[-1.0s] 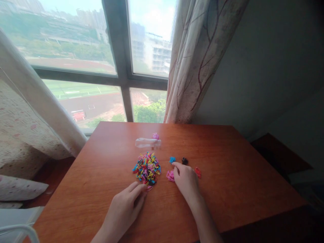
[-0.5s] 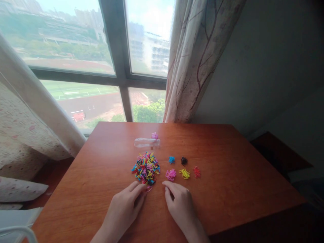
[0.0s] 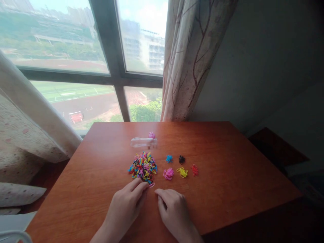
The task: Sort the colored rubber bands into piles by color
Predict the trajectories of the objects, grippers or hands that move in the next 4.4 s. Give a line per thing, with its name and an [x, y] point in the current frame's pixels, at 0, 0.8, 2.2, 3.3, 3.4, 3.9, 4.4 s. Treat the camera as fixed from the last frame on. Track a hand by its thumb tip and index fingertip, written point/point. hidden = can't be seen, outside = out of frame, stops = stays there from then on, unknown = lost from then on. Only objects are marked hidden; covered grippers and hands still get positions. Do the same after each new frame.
left hand: [146, 188]/[149, 188] [154, 175]/[157, 175] [134, 189]/[138, 187] stops
right hand: [162, 197]/[154, 195] [163, 198]/[154, 196] [155, 183]/[153, 186] [154, 185]/[150, 182] [154, 186]/[149, 183] [151, 187]/[148, 186] [147, 187]/[150, 187]

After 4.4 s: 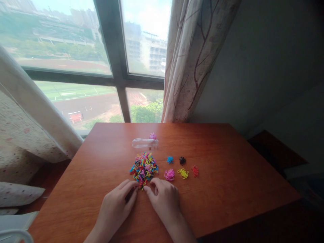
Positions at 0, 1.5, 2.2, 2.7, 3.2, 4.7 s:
red rubber band: [145, 184] [157, 178] [197, 172] hidden hidden hidden
black rubber band: hidden [144, 191] [144, 191] [144, 191] [144, 188] [167, 170]
left hand: [136, 190]/[140, 188] [136, 190]/[139, 188] [136, 190]/[139, 187] [137, 191]/[140, 188] [142, 194]/[142, 196] [162, 171]/[163, 173]
right hand: [149, 187]/[151, 188] [163, 181]/[159, 183] [202, 175]/[200, 175] [169, 188]/[164, 188] [161, 193]/[156, 193] [160, 195]/[157, 199]

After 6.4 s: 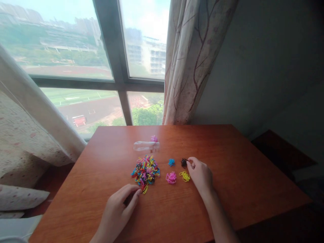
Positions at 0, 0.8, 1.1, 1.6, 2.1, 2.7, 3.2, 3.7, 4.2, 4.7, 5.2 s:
yellow rubber band: [145, 190] [145, 190] [145, 190] [145, 190] [148, 191] [170, 182] [184, 176] hidden hidden hidden hidden
left hand: [140, 191]/[142, 194] [135, 190]/[137, 188] [139, 192]/[141, 189] [142, 192]/[144, 191] [142, 193]/[144, 191] [142, 194]/[145, 192] [142, 194]/[145, 192] [139, 193]/[143, 191] [140, 193]/[144, 191] [137, 193]/[140, 191] [137, 194]/[139, 194]
right hand: [189, 162]/[188, 162] [171, 183]/[167, 184] [161, 198]/[156, 200] [161, 198]/[156, 201] [152, 200]/[152, 195] [176, 185]/[172, 187] [187, 180]/[185, 180] [167, 193]/[162, 195] [165, 196]/[161, 197] stops

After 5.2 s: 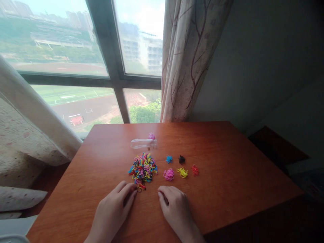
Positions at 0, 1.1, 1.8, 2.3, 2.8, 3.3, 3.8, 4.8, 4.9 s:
black rubber band: [139, 191] [183, 158] hidden hidden hidden hidden hidden hidden hidden
red rubber band: [143, 188] [143, 188] [143, 188] [142, 187] [145, 187] [179, 175] [196, 171] hidden hidden
yellow rubber band: hidden hidden hidden hidden [143, 189] [143, 189] [143, 189] [147, 186] [156, 182]
left hand: [135, 191]/[136, 191] [181, 156]/[180, 158] [136, 182]/[139, 180] [137, 189]/[141, 185] [138, 190]/[142, 188] [139, 189]/[141, 189] [138, 189]/[141, 189] [141, 188]/[145, 190] [150, 184]/[153, 187]
right hand: [162, 193]/[158, 196] [163, 194]/[158, 196] [159, 193]/[155, 194] [149, 189]/[146, 192] [150, 188]/[147, 190] [184, 177]/[182, 178] [200, 173]/[199, 173] [164, 197]/[159, 200] [164, 197]/[160, 202]

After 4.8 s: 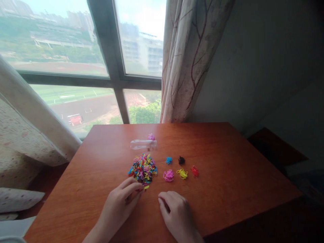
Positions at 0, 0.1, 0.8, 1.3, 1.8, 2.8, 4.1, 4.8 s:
yellow rubber band: [147, 188] [156, 183] [183, 172] hidden hidden hidden hidden hidden
red rubber band: hidden hidden hidden hidden [144, 189] [142, 188] [186, 176] [198, 171]
left hand: [141, 190]/[144, 191] [150, 185]/[153, 188] [179, 173]/[182, 173] [154, 175]/[157, 176] [138, 189]/[137, 193] [137, 189]/[140, 188] stops
right hand: [164, 198]/[159, 201] [164, 199]/[159, 203] [164, 199]/[160, 203] [164, 199]/[158, 199] [156, 194]/[152, 193] [147, 192]/[142, 194] [187, 180]/[185, 181] [202, 174]/[202, 174]

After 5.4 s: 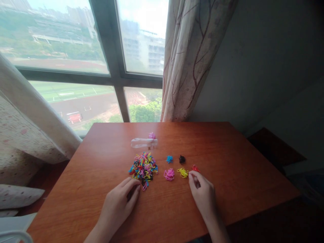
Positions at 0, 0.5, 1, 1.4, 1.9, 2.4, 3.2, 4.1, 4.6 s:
pink rubber band: [145, 188] [145, 187] [158, 180] [169, 171] hidden hidden hidden hidden hidden
blue rubber band: [147, 184] [147, 184] [147, 184] [147, 184] [147, 184] [147, 184] [163, 170] [169, 160] hidden
left hand: [139, 188]/[141, 187] [142, 190]/[143, 191] [153, 181]/[155, 183] [162, 174]/[165, 176] [139, 188]/[142, 188] [135, 192]/[138, 192] stops
right hand: [191, 176]/[188, 175] [159, 195]/[154, 198] [160, 198]/[156, 202] [160, 200]/[156, 205] [165, 193]/[160, 189] [157, 192]/[153, 185] [168, 174]/[164, 175] [173, 162]/[171, 164] [155, 190]/[151, 192]

